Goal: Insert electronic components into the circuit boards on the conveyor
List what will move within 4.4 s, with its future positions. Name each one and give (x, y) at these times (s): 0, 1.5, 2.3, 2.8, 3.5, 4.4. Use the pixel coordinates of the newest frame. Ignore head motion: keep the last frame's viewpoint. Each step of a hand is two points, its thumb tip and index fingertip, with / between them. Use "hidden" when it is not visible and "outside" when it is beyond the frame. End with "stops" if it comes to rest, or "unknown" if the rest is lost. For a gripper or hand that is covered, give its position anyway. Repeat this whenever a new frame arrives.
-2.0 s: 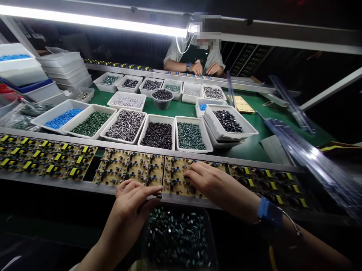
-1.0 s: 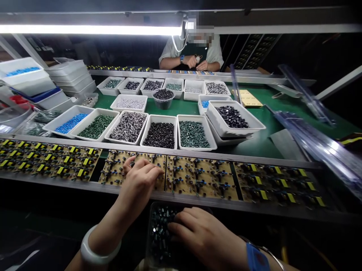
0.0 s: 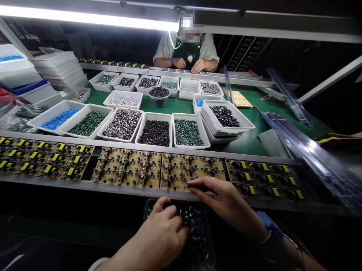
small green capacitor: hidden hidden hidden (233, 190) (233, 193) (230, 200)
left hand: (188, 228)/(184, 233) (149, 183)/(156, 184) (151, 184)/(159, 184) (203, 243)/(199, 227) (211, 231)/(212, 239) (205, 239)/(204, 239)
right hand: (193, 188)/(188, 184) (172, 229)/(176, 228) (182, 225)/(179, 227) (237, 195)/(232, 188) (241, 198)/(232, 193) (235, 208)/(228, 206)

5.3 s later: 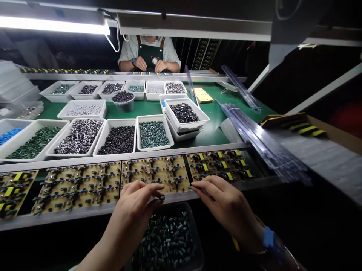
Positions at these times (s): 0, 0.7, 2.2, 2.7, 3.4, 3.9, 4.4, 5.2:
small green capacitor: (162, 198) (169, 191) hidden hidden hidden hidden hidden hidden
small green capacitor: hidden hidden (190, 192) (189, 173) (188, 172) (186, 171) hidden hidden
left hand: (157, 197)/(164, 188) (162, 188)/(171, 191) (171, 236)/(166, 243) (164, 227)/(173, 229) (164, 217)/(171, 219) (159, 212)/(167, 212) (155, 201)/(160, 200) (163, 173)/(163, 175)
right hand: (198, 188)/(193, 186) (158, 238)/(166, 236) (193, 195)/(188, 194) (192, 175)/(186, 173) (192, 175)/(182, 172) (193, 175)/(181, 172) (195, 174)/(182, 173) (155, 238)/(151, 231)

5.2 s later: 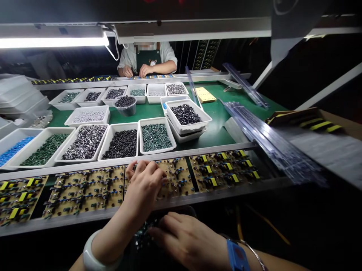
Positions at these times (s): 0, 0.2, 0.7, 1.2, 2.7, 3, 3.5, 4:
left hand: (165, 176)/(165, 179) (164, 176)/(163, 179) (171, 193)/(169, 192) (182, 231)/(175, 244) (157, 178)/(162, 176) (160, 165)/(167, 168) (160, 164)/(169, 167) (161, 168)/(172, 171)
right hand: (159, 243)/(155, 235) (158, 243)/(154, 236) (182, 220)/(184, 212) (197, 178)/(192, 174) (161, 238)/(167, 238) (158, 242)/(166, 239) (157, 235)/(163, 233) (177, 236)/(178, 238)

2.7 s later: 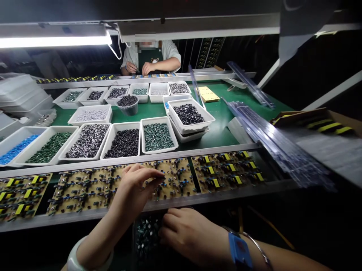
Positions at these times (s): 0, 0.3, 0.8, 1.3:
left hand: (159, 178)/(164, 176) (162, 165)/(169, 168) (162, 164)/(171, 167) (163, 168)/(174, 171)
right hand: (162, 237)/(168, 238) (160, 242)/(167, 238) (158, 234)/(164, 232) (178, 237)/(179, 238)

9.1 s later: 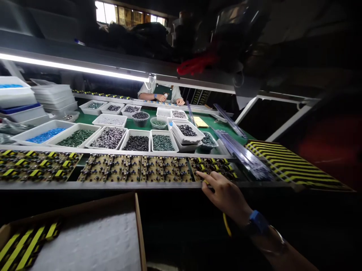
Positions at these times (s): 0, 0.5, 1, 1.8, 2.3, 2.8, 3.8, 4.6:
cardboard box with foam liner: hidden hidden (99, 270) (109, 262) (144, 261) (138, 224) stops
yellow-taped transformer: (207, 181) (173, 191) (164, 189) (153, 236) (180, 227) (109, 181) (107, 173) (112, 172)
yellow-taped transformer: hidden hidden hidden hidden hidden hidden (86, 230) (89, 172)
right hand: (205, 181)/(198, 171) (175, 183)/(165, 182) (155, 192)/(156, 190) (146, 248)/(145, 237) (175, 237)/(169, 221) (106, 188)/(107, 181) (111, 176)/(107, 172) (124, 220)/(117, 224)

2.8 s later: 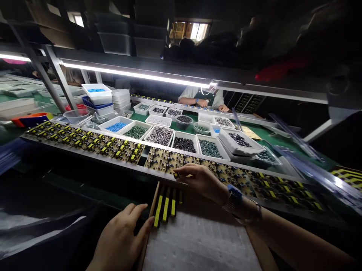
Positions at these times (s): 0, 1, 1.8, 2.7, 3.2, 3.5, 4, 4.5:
yellow-taped transformer: (176, 175) (168, 167) (172, 167) stops
yellow-taped transformer: hidden (161, 211) (155, 162) stops
yellow-taped transformer: hidden hidden (173, 208) (173, 206) (180, 169) (176, 157) (175, 160) (174, 160)
left hand: (152, 219)/(151, 213) (152, 214)/(163, 206) (155, 166)/(159, 160) (155, 165)/(160, 162) (149, 168)/(161, 162) (149, 172)/(161, 166) (168, 211)/(167, 215) (162, 212)/(167, 218)
right hand: (176, 179)/(173, 174) (172, 170)/(168, 166) (182, 214)/(177, 216) (178, 212)/(168, 206) (183, 173)/(179, 168) (178, 161)/(175, 157) (176, 162)/(173, 159) (179, 163)/(175, 165)

